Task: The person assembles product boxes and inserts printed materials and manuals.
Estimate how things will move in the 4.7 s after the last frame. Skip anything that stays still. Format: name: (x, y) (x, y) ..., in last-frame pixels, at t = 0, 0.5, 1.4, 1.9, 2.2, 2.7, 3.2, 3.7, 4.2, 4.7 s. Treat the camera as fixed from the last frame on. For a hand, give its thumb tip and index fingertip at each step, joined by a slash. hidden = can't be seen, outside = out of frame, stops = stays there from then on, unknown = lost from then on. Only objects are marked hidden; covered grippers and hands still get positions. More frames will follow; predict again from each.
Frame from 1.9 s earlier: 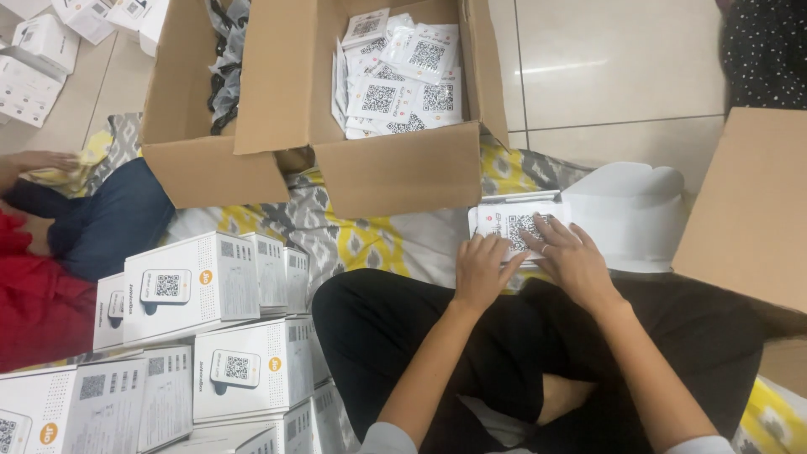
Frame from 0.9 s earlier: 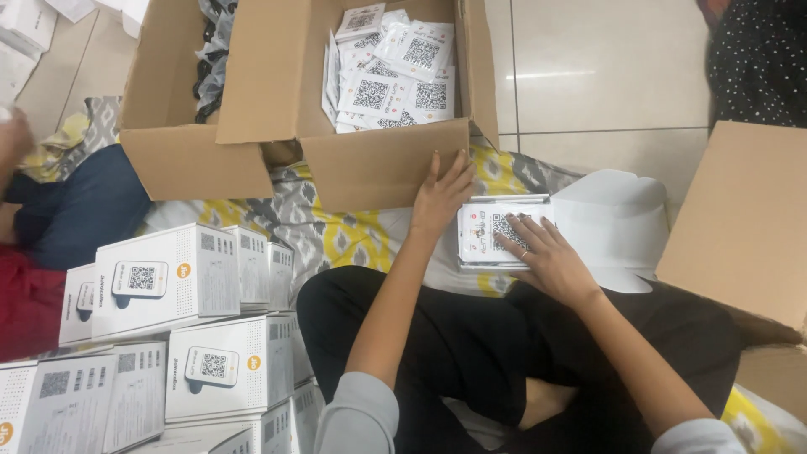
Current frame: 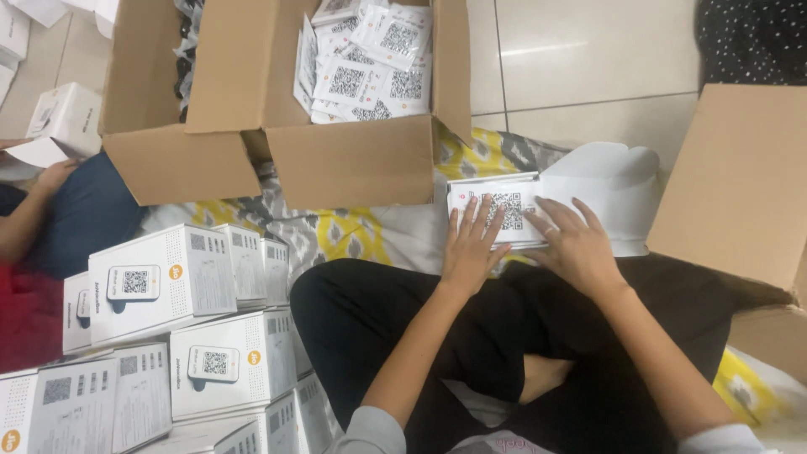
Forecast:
printed QR code card: (498, 211) (496, 209) (459, 216) hidden hidden hidden hidden hidden hidden hidden
left hand: (510, 246)/(502, 206) (508, 251)/(503, 206) (528, 261)/(453, 241) (506, 249)/(473, 201) (496, 240)/(469, 204) (477, 221)/(460, 203) (478, 212)/(444, 190) (485, 211)/(460, 176) (480, 201)/(462, 179) (482, 207)/(461, 187)
right hand: (537, 255)/(535, 219) (602, 231)/(593, 232) (552, 140)/(536, 136) (552, 239)/(550, 229) (541, 235)/(543, 219) (534, 213)/(535, 198) (531, 220)/(535, 201) (513, 227)/(533, 198) (530, 208)/(539, 203) (531, 192)/(528, 208)

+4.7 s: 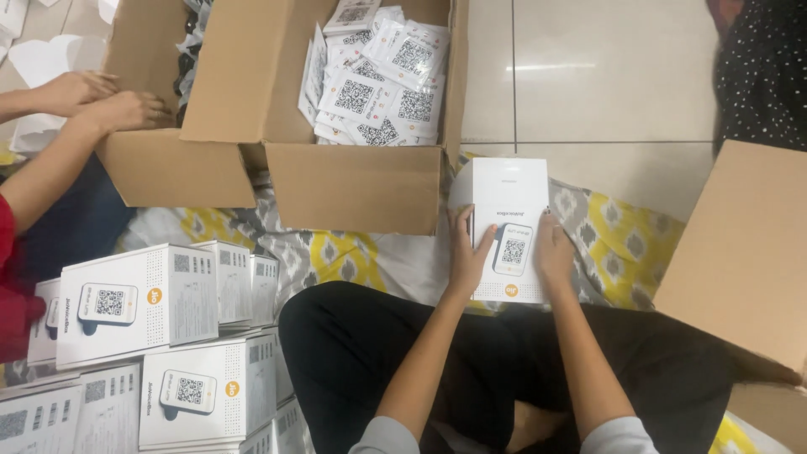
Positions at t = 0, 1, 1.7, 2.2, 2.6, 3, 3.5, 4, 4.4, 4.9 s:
white Jio product box: (509, 235) (529, 227) (540, 228) (542, 229) (542, 231) (501, 244) (509, 282) outside outside outside
left hand: (495, 228)/(474, 205) (504, 244)/(480, 195) (510, 222)/(503, 195) (551, 259)/(559, 205) (536, 262)/(546, 194) (495, 250)/(468, 217) (466, 269)/(477, 267) (692, 438)/(671, 387) outside outside
right hand: (545, 216)/(540, 230) (606, 218)/(590, 181) (589, 224)/(598, 198) (579, 222)/(586, 200) (577, 247)/(560, 236) (589, 249)/(553, 237) (570, 342)/(598, 295) outside outside outside

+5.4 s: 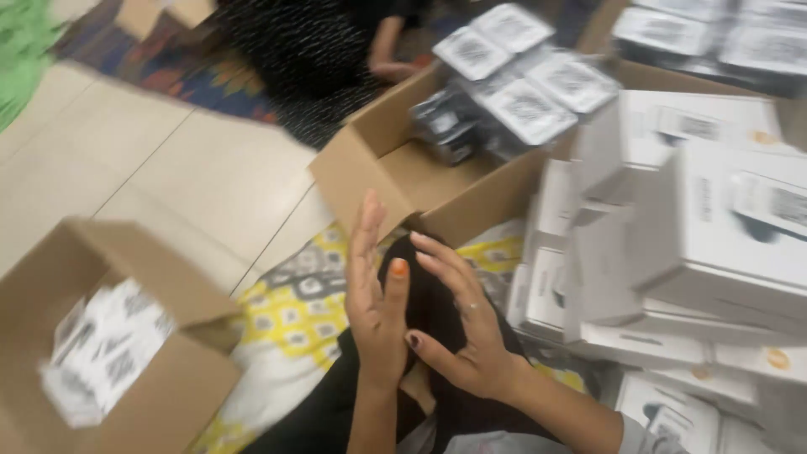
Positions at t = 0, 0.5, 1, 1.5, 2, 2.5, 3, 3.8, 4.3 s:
white Jio product box: outside outside outside outside outside (318, 296) (319, 293) (297, 283) (294, 283)
left hand: (398, 267)/(373, 213) outside outside outside outside (287, 345)/(306, 329) (300, 337)/(319, 333) (330, 341)/(320, 315) (352, 336)/(314, 318)
right hand: (410, 337)/(422, 263) outside outside outside outside (332, 311)/(313, 274) (337, 315)/(323, 282) (317, 334)/(303, 286) (316, 318)/(306, 280)

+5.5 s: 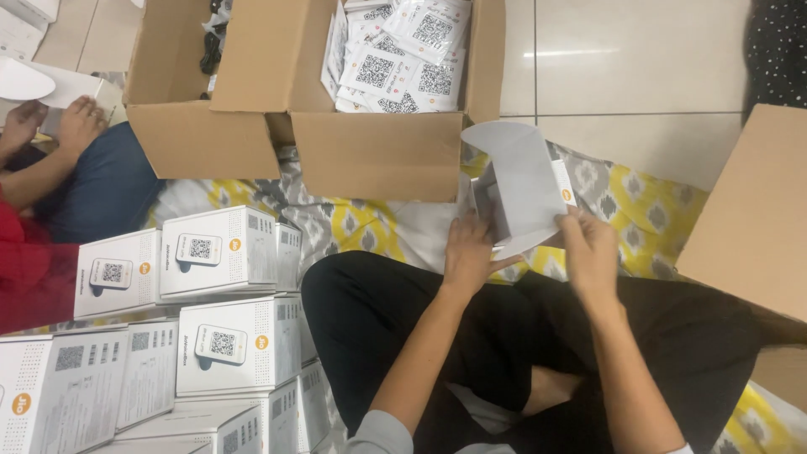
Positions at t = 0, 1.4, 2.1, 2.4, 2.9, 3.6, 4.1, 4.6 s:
left hand: (517, 251)/(491, 214) (500, 251)/(493, 239) (587, 219)/(586, 184) outside outside outside outside outside
right hand: (566, 217)/(553, 215) (498, 252)/(513, 239) outside outside outside outside outside outside

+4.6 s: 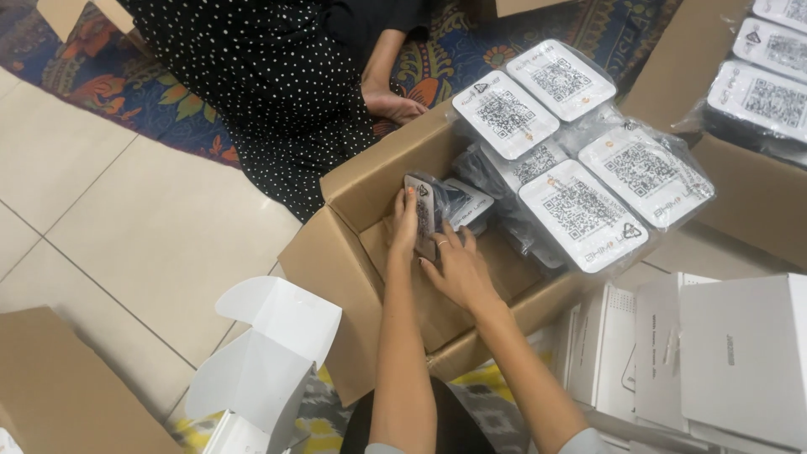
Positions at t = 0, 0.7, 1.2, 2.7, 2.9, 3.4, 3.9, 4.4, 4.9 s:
plastic-wrapped QR speaker device: (429, 214) (436, 264) (277, 404) (261, 423) (267, 417) (274, 423) (282, 411) (284, 410) (291, 400)
left hand: (409, 190)/(400, 187) (415, 245)/(400, 221) (263, 381)/(244, 356) outside outside (297, 452)/outside (287, 441)/(220, 449) outside/(228, 446) (281, 452)/(231, 447)
right hand: (425, 264)/(434, 237) (435, 241)/(471, 202) (281, 371)/(282, 327) (261, 409)/(261, 383) (260, 397)/(266, 372) (263, 401)/(265, 386) (262, 431)/(251, 391) (265, 429)/(255, 387) (264, 436)/(254, 385)

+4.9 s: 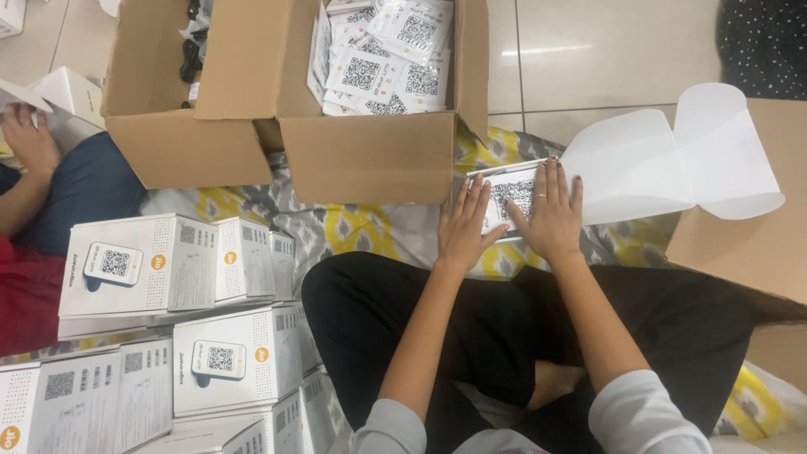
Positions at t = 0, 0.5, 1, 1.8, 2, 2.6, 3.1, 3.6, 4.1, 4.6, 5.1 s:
white Jio product box: (514, 202) (514, 202) (514, 202) (514, 202) (514, 202) (514, 202) (514, 202) (514, 202) (514, 202) (501, 184) (494, 183)
plastic-wrapped QR speaker device: (514, 201) (516, 223) (516, 223) (516, 223) (516, 223) (516, 223) (516, 223) hidden hidden hidden hidden
printed QR code card: (386, 106) (386, 106) (386, 106) (364, 107) (367, 109) (367, 113) (383, 66) (492, 165) (501, 181) (499, 181) (455, 183)
left hand: (507, 226)/(485, 182) (434, 115)/(428, 93) (369, 125)/(369, 113) (357, 127)/(369, 104) (357, 132)/(368, 107) (353, 129)/(353, 130) (374, 82)/(357, 67) (458, 177)/(442, 146) (489, 212)/(471, 175) (486, 214)/(489, 184) (511, 267)/(473, 197)
right hand: (510, 203)/(545, 164) (447, 123)/(457, 85) (382, 114)/(396, 85) (383, 127)/(385, 106) (382, 112)/(387, 79) (385, 108)/(396, 111) (393, 62)/(405, 48) (502, 187)/(560, 166) (495, 226)/(515, 191) (580, 179)/(627, 187) (564, 152)/(560, 141)

